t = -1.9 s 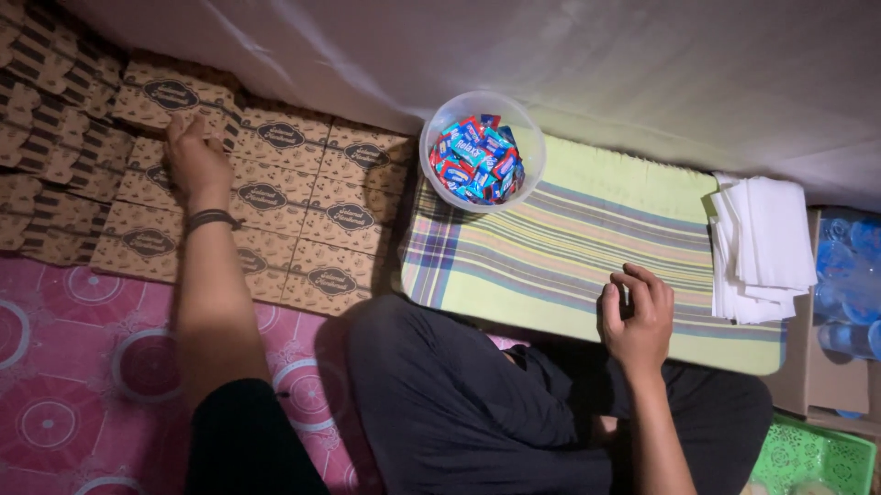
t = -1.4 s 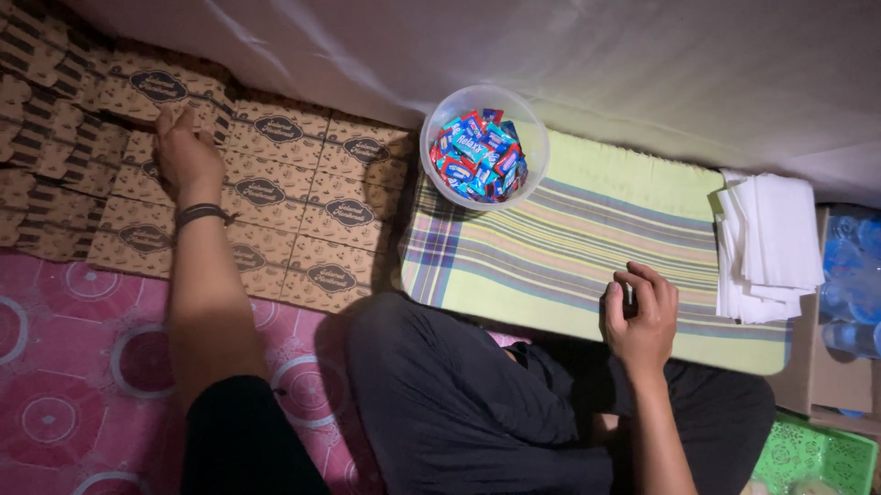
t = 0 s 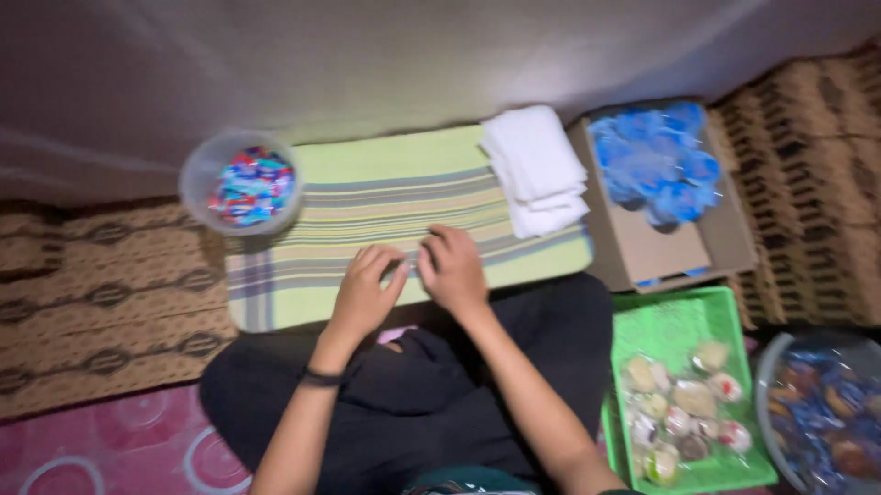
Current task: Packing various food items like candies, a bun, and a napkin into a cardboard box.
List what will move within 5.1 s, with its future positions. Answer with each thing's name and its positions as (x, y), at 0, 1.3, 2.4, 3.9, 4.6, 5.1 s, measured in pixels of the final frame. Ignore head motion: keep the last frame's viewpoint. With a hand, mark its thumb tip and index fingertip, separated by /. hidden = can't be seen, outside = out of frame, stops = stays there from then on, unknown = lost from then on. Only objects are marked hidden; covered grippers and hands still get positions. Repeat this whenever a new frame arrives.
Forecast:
brown printed cardboard snack box: hidden hidden hidden (423, 242) (436, 234) (446, 242)
left hand: (403, 268)/(403, 259) (416, 258)/(418, 250) (413, 265)/(414, 259) (363, 268)/(359, 226) (426, 298)/(362, 214) (431, 304)/(375, 215)
right hand: (423, 250)/(424, 244) outside unknown

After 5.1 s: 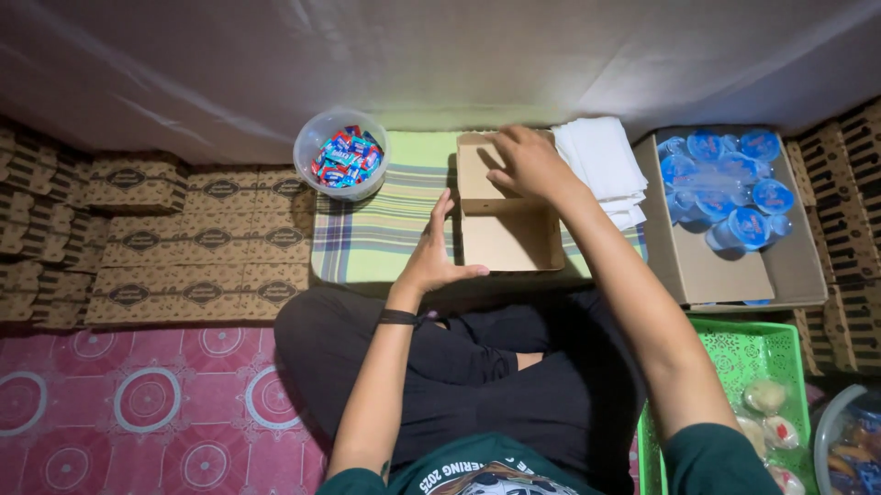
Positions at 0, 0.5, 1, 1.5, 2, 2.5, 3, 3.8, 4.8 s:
brown printed cardboard snack box: (509, 220) (508, 214) (491, 216) (488, 219) (493, 223) (509, 217) (521, 218) stops
left hand: (492, 273)/(448, 188) (460, 236)/(450, 202) (442, 221)/(436, 204) (442, 222)/(441, 193) (446, 223)/(450, 195) (447, 221)/(450, 195) (443, 218)/(447, 197) (433, 217)/(435, 194) (450, 251)/(454, 221)
right hand: (493, 174)/(491, 139) (550, 215)/(558, 193) (529, 226)/(536, 209) (531, 218)/(545, 191) (527, 218)/(526, 195) (560, 207)/(555, 192) (601, 190)/(618, 178) (633, 175)/(641, 174) (621, 170)/(619, 158)

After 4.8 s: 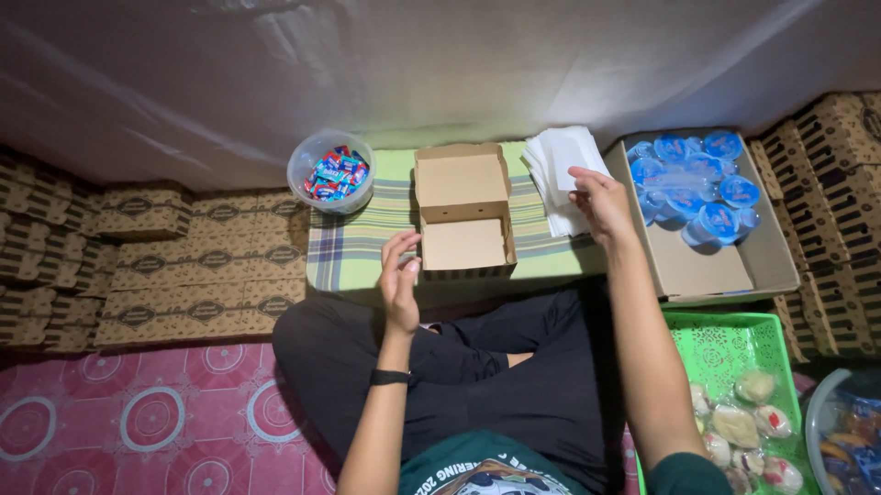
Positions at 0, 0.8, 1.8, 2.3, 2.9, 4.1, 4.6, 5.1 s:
white paper napkin: (571, 162) (611, 134) (498, 244) (460, 240) (467, 227) (460, 243) (452, 241) (451, 242)
left hand: (417, 261)/(421, 233) (555, 283)/(540, 260) (518, 266)/(480, 232) (462, 245)/(459, 246) (462, 250)/(449, 245) (460, 288)/(459, 282) (500, 285)/(477, 260) (496, 281)/(466, 257)
right hand: (577, 178)/(576, 168) (620, 192)/(626, 147) (517, 222)/(518, 217) (484, 225)/(479, 209) (494, 189)/(485, 180) (477, 218)/(462, 207) (473, 228)/(461, 220) (477, 219)/(468, 213)

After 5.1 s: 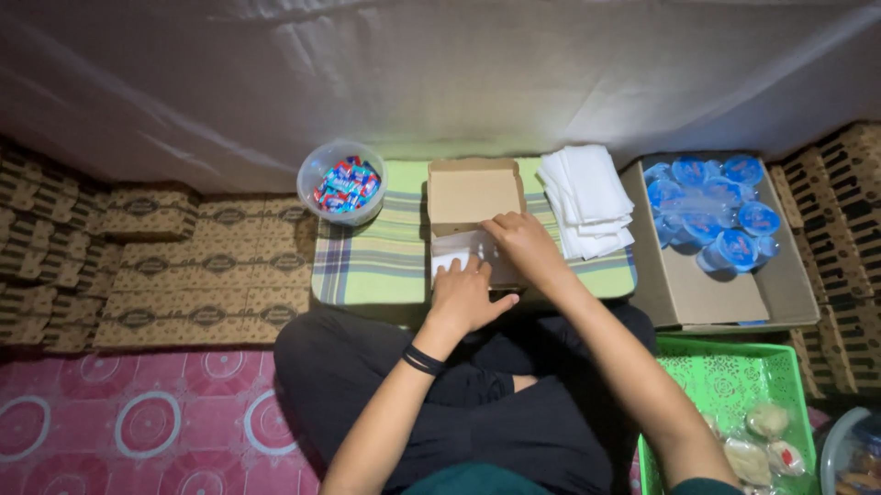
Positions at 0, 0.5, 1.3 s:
left hand: (513, 298)/(483, 270) (516, 300)/(479, 255) (487, 299)/(479, 292)
right hand: (496, 232)/(487, 226) (500, 252)/(494, 250) (491, 240)/(496, 232)

